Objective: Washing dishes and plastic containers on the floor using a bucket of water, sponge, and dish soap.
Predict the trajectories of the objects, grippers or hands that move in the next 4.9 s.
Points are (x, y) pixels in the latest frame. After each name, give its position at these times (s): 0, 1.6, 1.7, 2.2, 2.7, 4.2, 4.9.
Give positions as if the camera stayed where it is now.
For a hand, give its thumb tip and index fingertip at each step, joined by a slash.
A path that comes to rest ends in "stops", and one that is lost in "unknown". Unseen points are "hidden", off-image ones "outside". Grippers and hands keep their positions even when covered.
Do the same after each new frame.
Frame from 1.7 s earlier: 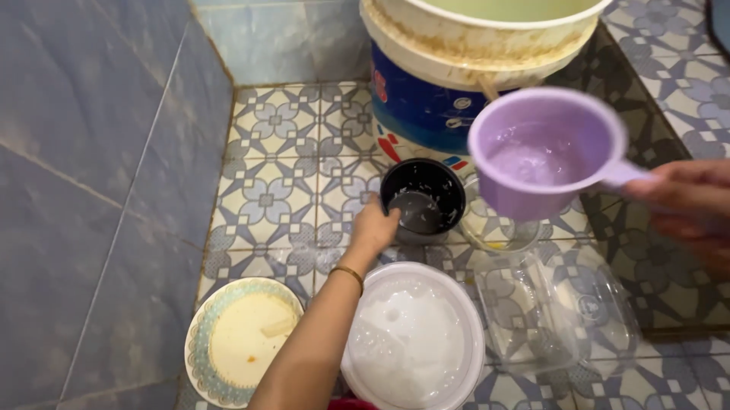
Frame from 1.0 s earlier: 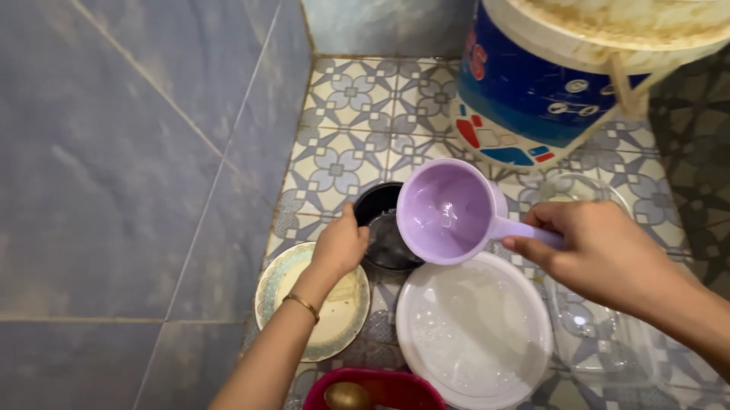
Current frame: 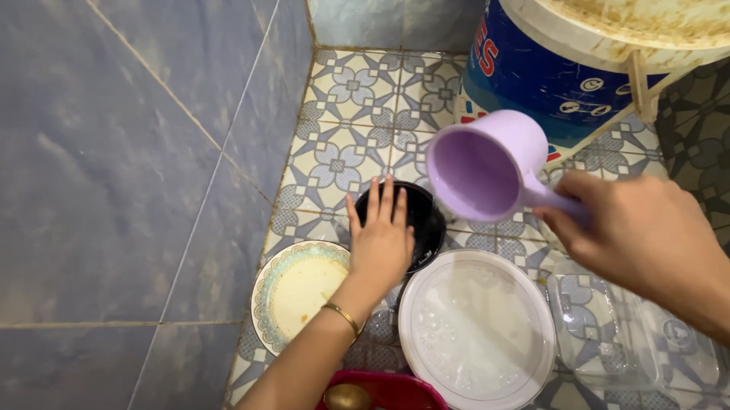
purple plastic water scoop: (487, 167) outside outside (613, 23) (552, 113) (483, 174) (723, 151)
left hand: (409, 229)/(399, 189) (440, 236)/(411, 244) (417, 234)/(398, 240) (381, 240)/(379, 227) (419, 247)/(397, 259) (462, 248)/(420, 223) (560, 211)/(548, 179)
right hand: (541, 214)/(562, 208) outside outside unknown

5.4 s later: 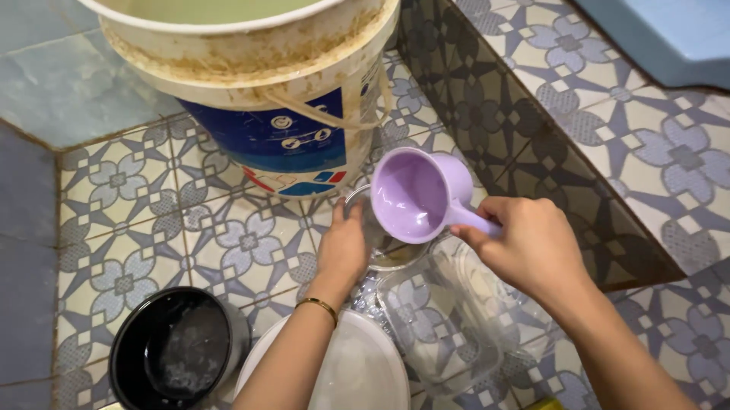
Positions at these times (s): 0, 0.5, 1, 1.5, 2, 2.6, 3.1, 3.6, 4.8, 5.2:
purple plastic water scoop: (420, 196) (361, 228) (391, 220) (484, 263) (494, 295) (588, 253) (603, 99) hidden hidden hidden
clear glass bowl: (384, 231) (355, 274) (345, 257) stops
left hand: (355, 244)/(358, 198) (317, 265)/(317, 248) (354, 284)/(337, 279) (435, 338)/(415, 294) (431, 341)/(432, 304) (525, 348)/(506, 313) (489, 305)/(482, 265) outside/(236, 391) outside outside
right hand: (453, 229)/(480, 227) (405, 262)/(434, 250) (441, 255)/(472, 252) (549, 303)/(570, 310) (557, 345)/(570, 338) (673, 345)/(665, 305) (637, 242)/(645, 192) (279, 127)/(274, 125) outside outside

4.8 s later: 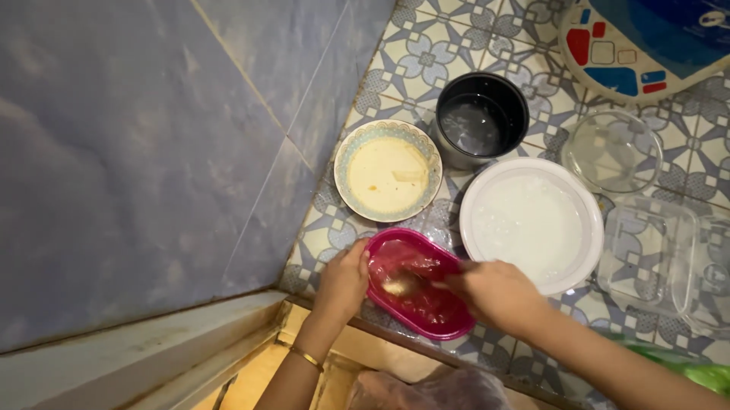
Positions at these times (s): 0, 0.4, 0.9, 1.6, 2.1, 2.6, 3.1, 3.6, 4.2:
pink oval plastic container: (419, 284) (419, 280) (415, 277) (415, 288) (421, 272) (413, 252) (402, 278) (413, 273) (439, 280)
metal spoons: (431, 282) (440, 256) (467, 313) (433, 260) (495, 300) (501, 293) (541, 302) (452, 342) (445, 343)
left hand: (365, 253)/(368, 241) (365, 254)/(367, 243) (358, 256)/(360, 247) (363, 260)/(365, 250) (394, 258)/(398, 231) (411, 289)/(430, 264) (355, 266)/(352, 243) (367, 258)/(363, 244) (362, 204)/(361, 189)
right hand: (456, 297)/(434, 286) (472, 288)/(448, 250) (514, 344)/(487, 308) (475, 283)/(442, 254) (554, 323)/(509, 292) (559, 325)/(517, 292) (594, 323)/(574, 314) (507, 365)/(485, 353) (479, 338)/(469, 335)

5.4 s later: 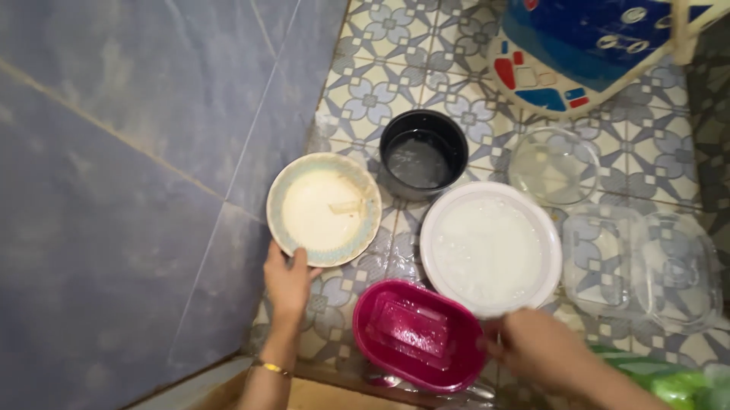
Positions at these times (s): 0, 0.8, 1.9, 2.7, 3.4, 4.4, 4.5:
black inner cooking pot: (423, 154) (423, 154) (432, 155) (430, 154) (424, 159) (425, 126) (426, 122)
ceramic bowl with patterned rim: (324, 210) (329, 224) stops
left hand: (303, 248)/(293, 231) (303, 257)/(276, 246) (394, 143)/(389, 130) (392, 145)/(387, 131) (390, 151)/(387, 145) (384, 139)/(385, 98) (384, 139)/(385, 96)
right hand: (488, 348)/(491, 345) (434, 147)/(437, 137) (415, 191)/(418, 196) (409, 182)/(405, 184) (425, 157)/(414, 149) (455, 139)/(460, 101) (456, 139)/(463, 100)

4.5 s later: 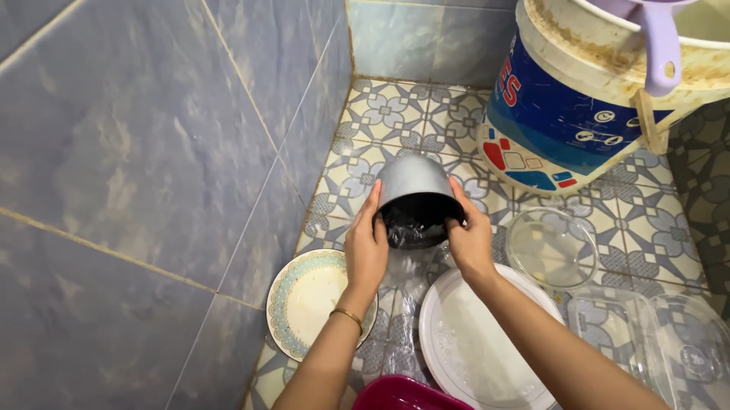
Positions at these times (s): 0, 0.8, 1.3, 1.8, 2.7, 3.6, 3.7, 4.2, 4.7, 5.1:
black inner cooking pot: (417, 203) (420, 203) (413, 235) stops
large white plastic bowl: (492, 339) (492, 339) (492, 339) (475, 336) (469, 329) (497, 291) (495, 302) (480, 343) (477, 333) (490, 323)
left hand: (376, 219)/(376, 179) (378, 207)/(374, 177) (382, 224)/(371, 232) (427, 328)/(411, 322) (428, 331)/(418, 317) (447, 309)/(439, 294) (447, 315)/(438, 301) (431, 340)/(420, 330) (422, 328)/(410, 313) (526, 249)/(500, 242)
right hand: (449, 217)/(453, 180) (456, 212)/(459, 181) (447, 238)/(446, 229) (543, 323)/(548, 308) (555, 334)/(557, 326) (605, 307)/(603, 291) (597, 314)/(595, 299) (561, 340)/(561, 331) (558, 341)/(561, 338) (599, 263)/(602, 260)

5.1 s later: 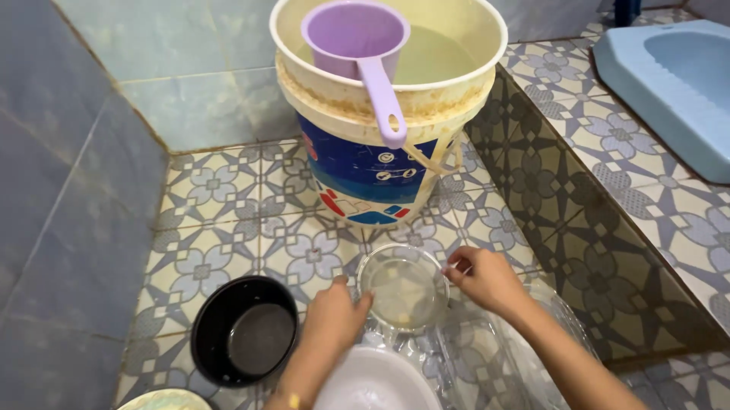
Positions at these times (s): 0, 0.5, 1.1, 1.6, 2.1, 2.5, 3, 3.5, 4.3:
clear glass bowl: (401, 287) (399, 273) (396, 262) (397, 260) (391, 281) (393, 276) stops
left hand: (369, 294)/(347, 292) (363, 283)/(356, 270) (356, 281)/(350, 248) (358, 275)/(350, 245) (357, 290)/(351, 278) (461, 367)/(417, 292) outside outside outside
right hand: (446, 276)/(450, 270) (436, 275)/(427, 262) (433, 266)/(431, 245) (438, 261)/(438, 236) (427, 271)/(424, 258) (480, 261)/(467, 242) (578, 325)/(543, 292) outside outside

